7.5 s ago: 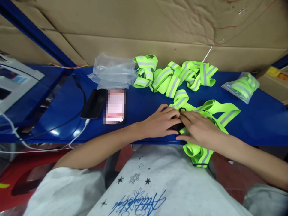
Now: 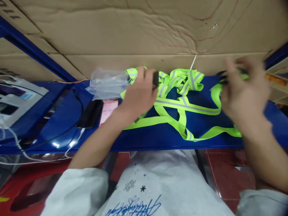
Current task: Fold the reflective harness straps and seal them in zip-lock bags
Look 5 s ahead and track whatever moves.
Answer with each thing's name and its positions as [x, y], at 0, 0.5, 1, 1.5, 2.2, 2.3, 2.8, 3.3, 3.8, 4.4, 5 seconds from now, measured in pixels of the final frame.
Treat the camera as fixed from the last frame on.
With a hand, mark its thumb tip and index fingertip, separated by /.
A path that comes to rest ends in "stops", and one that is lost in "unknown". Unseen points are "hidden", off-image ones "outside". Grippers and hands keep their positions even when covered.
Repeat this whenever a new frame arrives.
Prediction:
neon reflective harness: [182, 111] [175, 113] [172, 116] [171, 117] [171, 119] [171, 119] [170, 120] [173, 118] [179, 120] [177, 123] [177, 121]
left hand: [153, 89]/[153, 73] [169, 105]/[167, 82] [170, 109]/[166, 87] [170, 110]/[167, 88] [167, 108]/[168, 94] [166, 109]/[169, 95] [168, 109]/[168, 90] [171, 123]/[171, 86] [179, 130]/[178, 104] [169, 114]/[168, 97] [172, 109]/[176, 104]
right hand: [223, 82]/[228, 59] [182, 95]/[174, 79] [178, 100]/[171, 82] [176, 105]/[170, 87] [180, 101]/[173, 83] [181, 100]/[174, 83] [164, 114]/[166, 84] [173, 115]/[173, 99] [197, 79]/[174, 89] [182, 104]/[175, 107] [180, 81]/[169, 96]

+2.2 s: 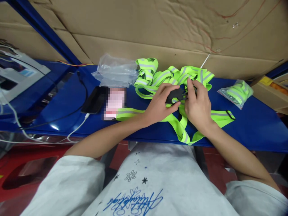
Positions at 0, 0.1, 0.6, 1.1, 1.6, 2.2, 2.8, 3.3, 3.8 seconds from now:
neon reflective harness: [179, 114] [178, 114] [179, 114] [185, 112] [188, 115] [189, 118] [191, 114] [183, 114] [178, 117]
left hand: [177, 102]/[180, 89] [176, 104]/[181, 90] [178, 103]/[181, 84] [184, 116]/[189, 79] [188, 125]/[188, 100] [183, 107]/[181, 91] [187, 102]/[188, 99] [190, 94]/[183, 90] [187, 108]/[183, 93]
right hand: [190, 97]/[186, 79] [190, 97]/[186, 79] [173, 108]/[182, 78] [185, 110]/[184, 94] [212, 77]/[185, 85] [198, 98]/[187, 102] [203, 74]/[185, 90] [191, 79]/[173, 87] [185, 92]/[169, 92]

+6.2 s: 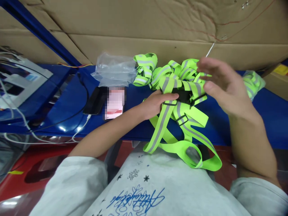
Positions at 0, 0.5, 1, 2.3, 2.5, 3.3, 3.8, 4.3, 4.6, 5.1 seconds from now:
neon reflective harness: [181, 117] [183, 110] [180, 113] [197, 101] [190, 99] [175, 107] [175, 107] [188, 92] [182, 94] [182, 95]
left hand: [182, 96]/[181, 94] [191, 110]/[196, 106] [175, 85]/[193, 96] [188, 129]/[202, 125] [192, 117]/[198, 111] [177, 82]/[189, 89] [187, 107]/[186, 98] [190, 104]/[187, 88] [192, 110]/[189, 98] [182, 117]/[190, 110]
right hand: [200, 89]/[197, 65] [191, 78]/[194, 75] [182, 104]/[182, 87] [206, 101]/[216, 79] unknown

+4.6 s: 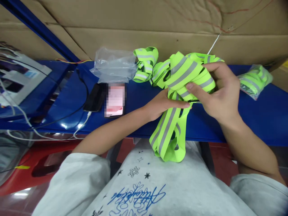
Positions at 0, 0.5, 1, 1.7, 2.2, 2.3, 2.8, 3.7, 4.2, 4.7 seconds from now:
neon reflective harness: [184, 90] [184, 91] [173, 99] [185, 92] [178, 90] [174, 88] [188, 83] [171, 81] [181, 87] [195, 76]
left hand: [194, 106]/[191, 94] [184, 114]/[192, 107] [183, 79]/[187, 84] [187, 105]/[196, 103] [179, 76]/[189, 86] [176, 76]/[183, 81] [183, 85]/[185, 80] [177, 82]/[180, 67] [185, 93]/[186, 57] unknown
right hand: [188, 84]/[197, 74] [188, 89]/[195, 72] [183, 98]/[173, 88] [184, 92]/[192, 78] [187, 92]/[177, 84] [182, 99]/[172, 86] [186, 84]/[190, 73] [188, 86]/[196, 57] [179, 95]/[176, 84] [192, 74]/[193, 71]

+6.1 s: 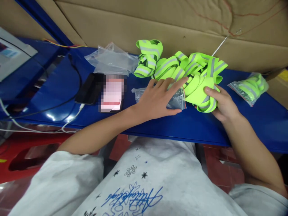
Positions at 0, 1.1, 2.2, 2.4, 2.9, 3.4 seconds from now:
neon reflective harness: [201, 92] [183, 104] [172, 100] [169, 95] [186, 115] [177, 106]
clear zip-lock bag: [161, 99] [160, 101] [164, 99] [165, 94] [186, 111] [178, 105]
left hand: [177, 108]/[185, 79] [177, 112]/[186, 82] [182, 113]/[192, 88] [185, 106]/[187, 76] [198, 106]/[195, 90] [182, 82]/[180, 86]
right hand: [202, 89]/[198, 84] [182, 90]/[185, 95] [173, 103]/[182, 98] [183, 100]/[176, 105] [199, 111]/[195, 104] [202, 97]/[206, 93]

